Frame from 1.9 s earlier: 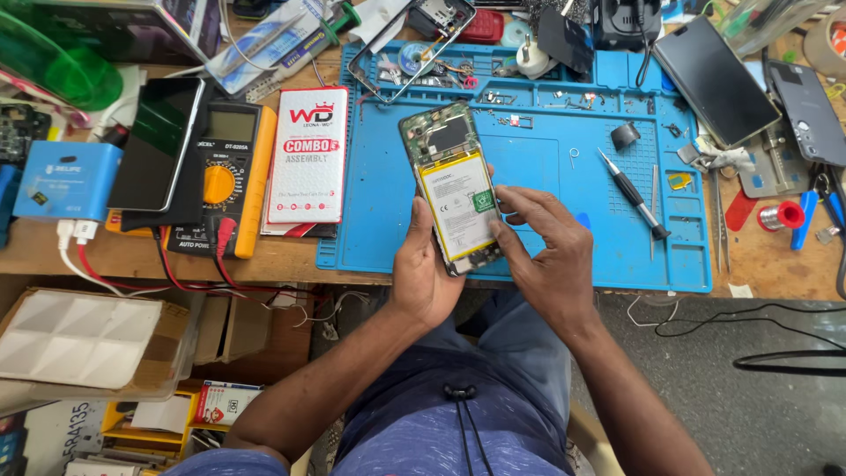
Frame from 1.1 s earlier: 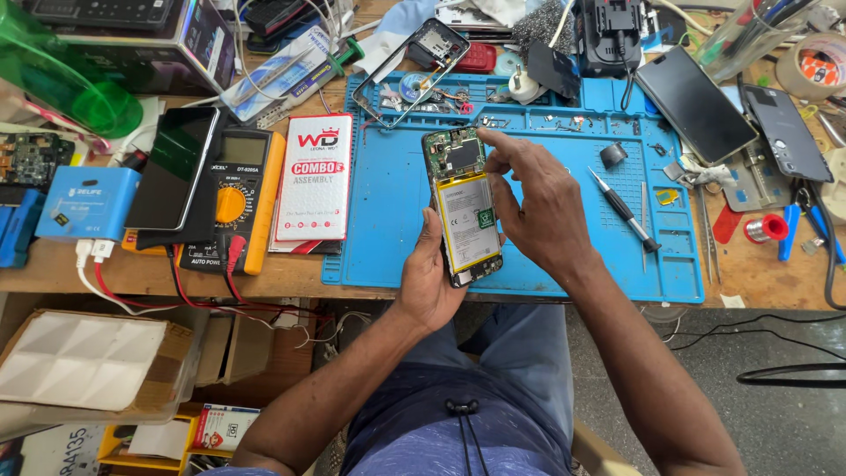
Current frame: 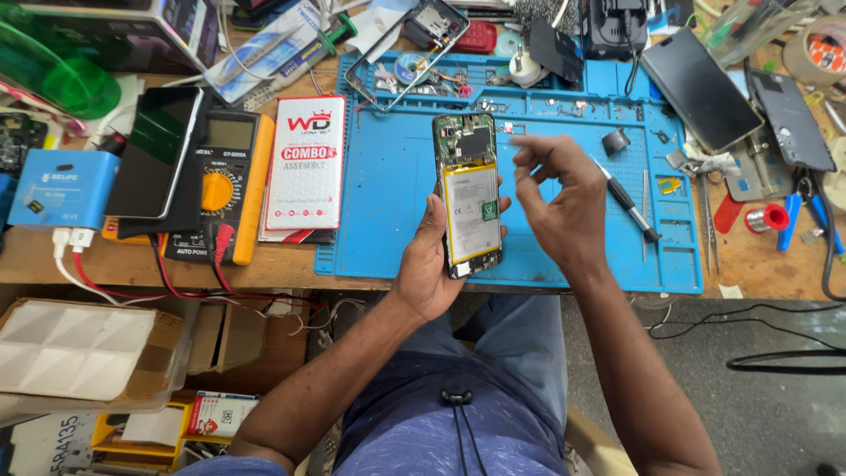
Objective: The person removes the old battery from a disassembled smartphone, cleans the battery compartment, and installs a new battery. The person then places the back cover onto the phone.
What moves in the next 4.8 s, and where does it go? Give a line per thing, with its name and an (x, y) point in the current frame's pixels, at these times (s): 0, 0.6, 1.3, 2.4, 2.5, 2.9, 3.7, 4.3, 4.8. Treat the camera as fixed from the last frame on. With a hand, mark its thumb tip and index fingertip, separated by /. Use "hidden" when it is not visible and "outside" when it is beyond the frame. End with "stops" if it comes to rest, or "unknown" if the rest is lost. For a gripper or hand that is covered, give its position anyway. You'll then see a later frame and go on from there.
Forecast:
left hand: (426, 197)/(477, 174) (434, 198)/(473, 168) (442, 206)/(476, 172) (451, 213)/(476, 173) (451, 213)/(478, 173) (457, 218)/(466, 174) (466, 215)/(475, 174) stops
right hand: (519, 169)/(515, 137) (489, 210)/(492, 196) (490, 205)/(497, 204) (492, 219)/(500, 196) (495, 214)/(500, 199) (500, 212)/(498, 190) (502, 206)/(500, 206) (513, 201)/(505, 201) (498, 192)/(506, 197)

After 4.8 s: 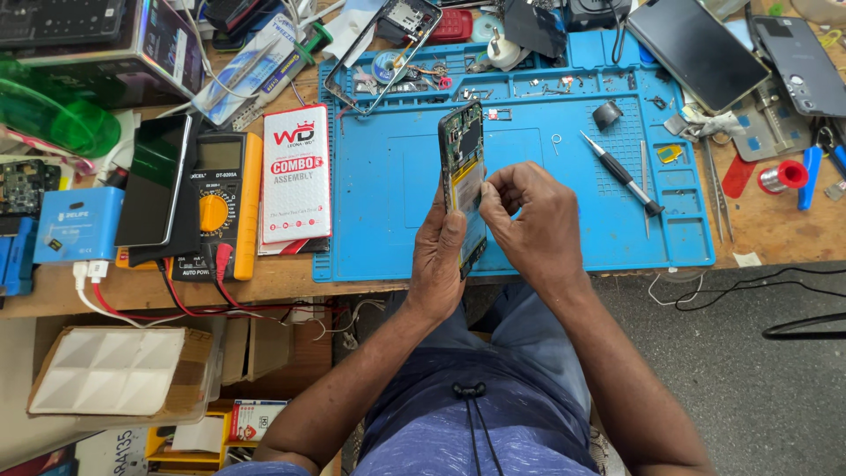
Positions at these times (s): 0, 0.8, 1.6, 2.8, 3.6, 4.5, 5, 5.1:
opened smartphone chassis: (463, 186) (443, 186) (451, 190) (449, 197) (450, 204) (440, 218) (443, 224) (449, 226)
yellow-edged phone battery with green pull tab: (468, 206) (451, 206) (461, 210) (457, 218) (454, 231) (448, 245) (452, 252) (458, 255)
left hand: (455, 218)/(458, 172) (423, 209)/(450, 172) (438, 221)/(452, 175) (412, 204)/(466, 177) (407, 203)/(476, 187) (396, 219)/(471, 204) (396, 236)/(471, 220) (402, 242)/(471, 225)
right hand: (484, 187)/(493, 191) (514, 186)/(501, 181) (487, 218)/(501, 226) (495, 211)/(494, 208) (500, 228)/(503, 230) (496, 256)/(498, 254) (519, 256)/(498, 233) (501, 253)/(497, 239)

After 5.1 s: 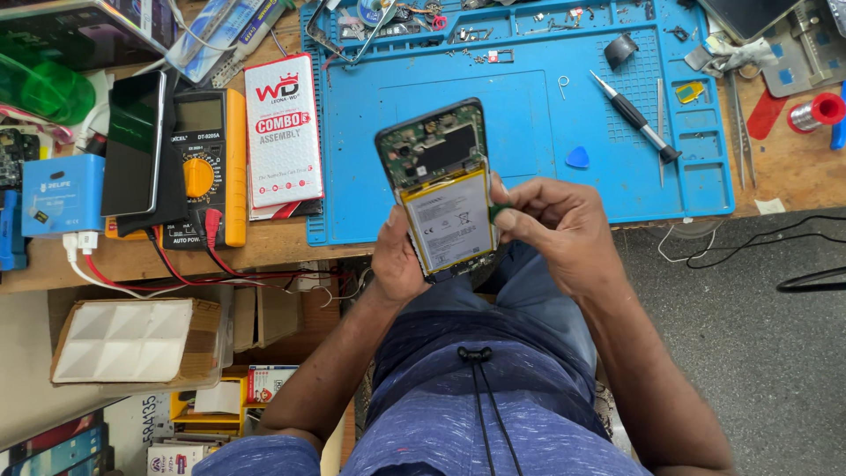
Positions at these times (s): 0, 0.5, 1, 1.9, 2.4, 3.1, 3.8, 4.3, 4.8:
opened smartphone chassis: (440, 189) (446, 186) (454, 186) (430, 190) (427, 195) (432, 196) (450, 205) (444, 197) (459, 281)
yellow-edged phone battery with green pull tab: (451, 221) (457, 215) (460, 218) (445, 217) (442, 225) (445, 225) (459, 234) (457, 225) (460, 304)
left hand: (389, 209)/(465, 187) (422, 228)/(470, 174) (422, 228)/(466, 164) (389, 218)/(460, 178) (375, 209)/(457, 167) (379, 208)/(464, 180) (401, 214)/(470, 192) (397, 215)/(476, 184) (417, 322)/(442, 250)
right hand: (500, 216)/(495, 200) (482, 211)/(494, 208) (486, 223)/(492, 210) (495, 225)/(497, 220) (495, 235)/(497, 224) (497, 234)/(498, 227) (505, 205)/(507, 199) (525, 194)/(524, 188) (483, 306)/(518, 308)

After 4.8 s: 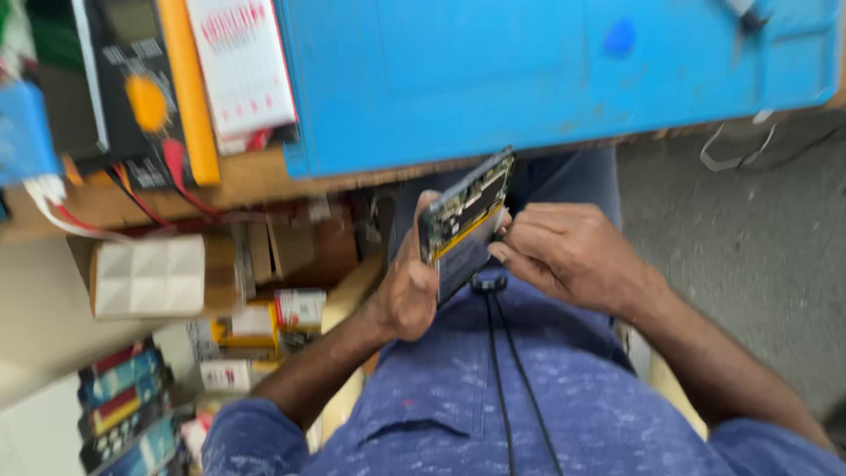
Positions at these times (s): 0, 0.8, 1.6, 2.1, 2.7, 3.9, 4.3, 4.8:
opened smartphone chassis: (467, 225) (470, 244) (481, 269) (483, 270) (488, 249) (478, 271) stops
yellow-edged phone battery with green pull tab: (469, 251) (473, 271) (479, 292) (479, 292) (487, 266) (479, 289) stops
left hand: (416, 275)/(448, 188) (430, 277)/(477, 224) (437, 304)/(499, 263) (437, 307)/(503, 259) (448, 299)/(506, 235) (437, 318)/(507, 252) (437, 315)/(506, 252) (439, 313)/(496, 251)
right hand: (496, 252)/(538, 254) (503, 266)/(537, 268) (503, 297)/(525, 293) (506, 301)/(519, 294) (502, 265)/(528, 265) (503, 292)/(529, 289) (504, 295)/(531, 290) (504, 300)/(532, 296)

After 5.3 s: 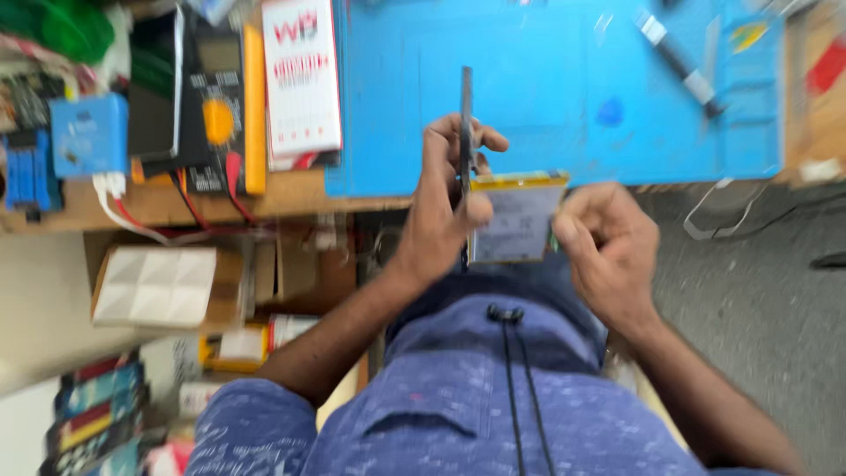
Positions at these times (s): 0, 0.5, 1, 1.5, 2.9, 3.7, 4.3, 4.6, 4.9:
opened smartphone chassis: (465, 165) (473, 76) (495, 31) (365, 23) (418, 111) (418, 113) (421, 114) (426, 117) (433, 100)
yellow-edged phone battery with green pull tab: (514, 218) (549, 101) (568, 53) (666, 6) (575, 51) stops
left hand: (483, 215)/(474, 141) (464, 86)/(460, 73) (501, 55)/(477, 47) (329, 26)/outside (354, 76)/(454, 50) (354, 88)/(406, 27) (355, 80)/(428, 41) (361, 80)/(441, 55) (374, 59)/(453, 31)
right hand: (560, 218)/(567, 216) (574, 86)/(548, 67) (561, 65)/(594, 10) outside (391, 120)/(413, 122) (404, 126)/(421, 139) (428, 121)/(445, 146) (435, 119)/(451, 137) (430, 127)/(447, 117)

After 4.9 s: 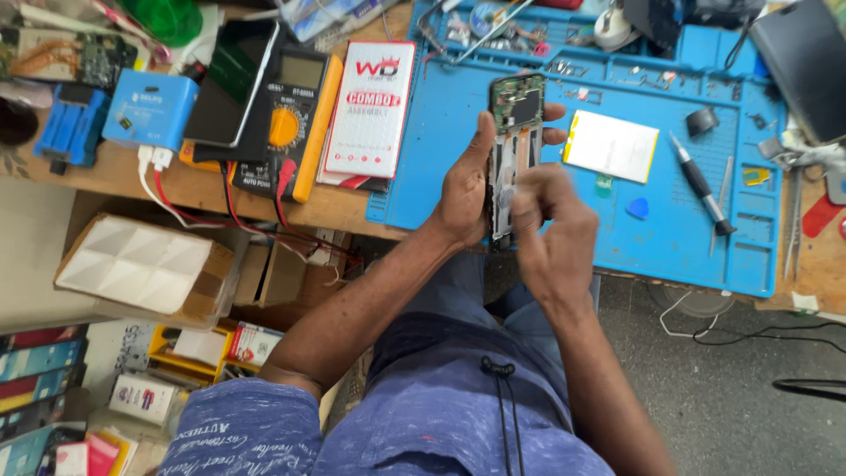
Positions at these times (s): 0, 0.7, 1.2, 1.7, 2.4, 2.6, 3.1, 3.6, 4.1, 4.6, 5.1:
opened smartphone chassis: (514, 159) (574, 67) (572, 84) (592, 75) (597, 77) (597, 80) (602, 78) (605, 84) (598, 83) (557, 56) (576, 52)
left hand: (478, 111)/(548, 109) outside/(621, 20) (556, 14)/(616, 40) (572, 4)/(643, 44) (568, 19)/(639, 40) (568, 26)/(634, 48) (575, 18)/(638, 58) (580, 30)/(645, 61) (582, 8)/(646, 64) outside/(605, 23) (545, 6)/(613, 27)
right hand: (513, 181)/(524, 176) (557, 85)/(563, 119) (559, 97)/(571, 131) (557, 121)/(569, 134) (546, 139)/(568, 133) (538, 150)/(558, 153) (547, 141)/(563, 151) (541, 152)/(559, 162) (567, 158)/(583, 169) (557, 107)/(577, 87) (567, 52)/(571, 53)

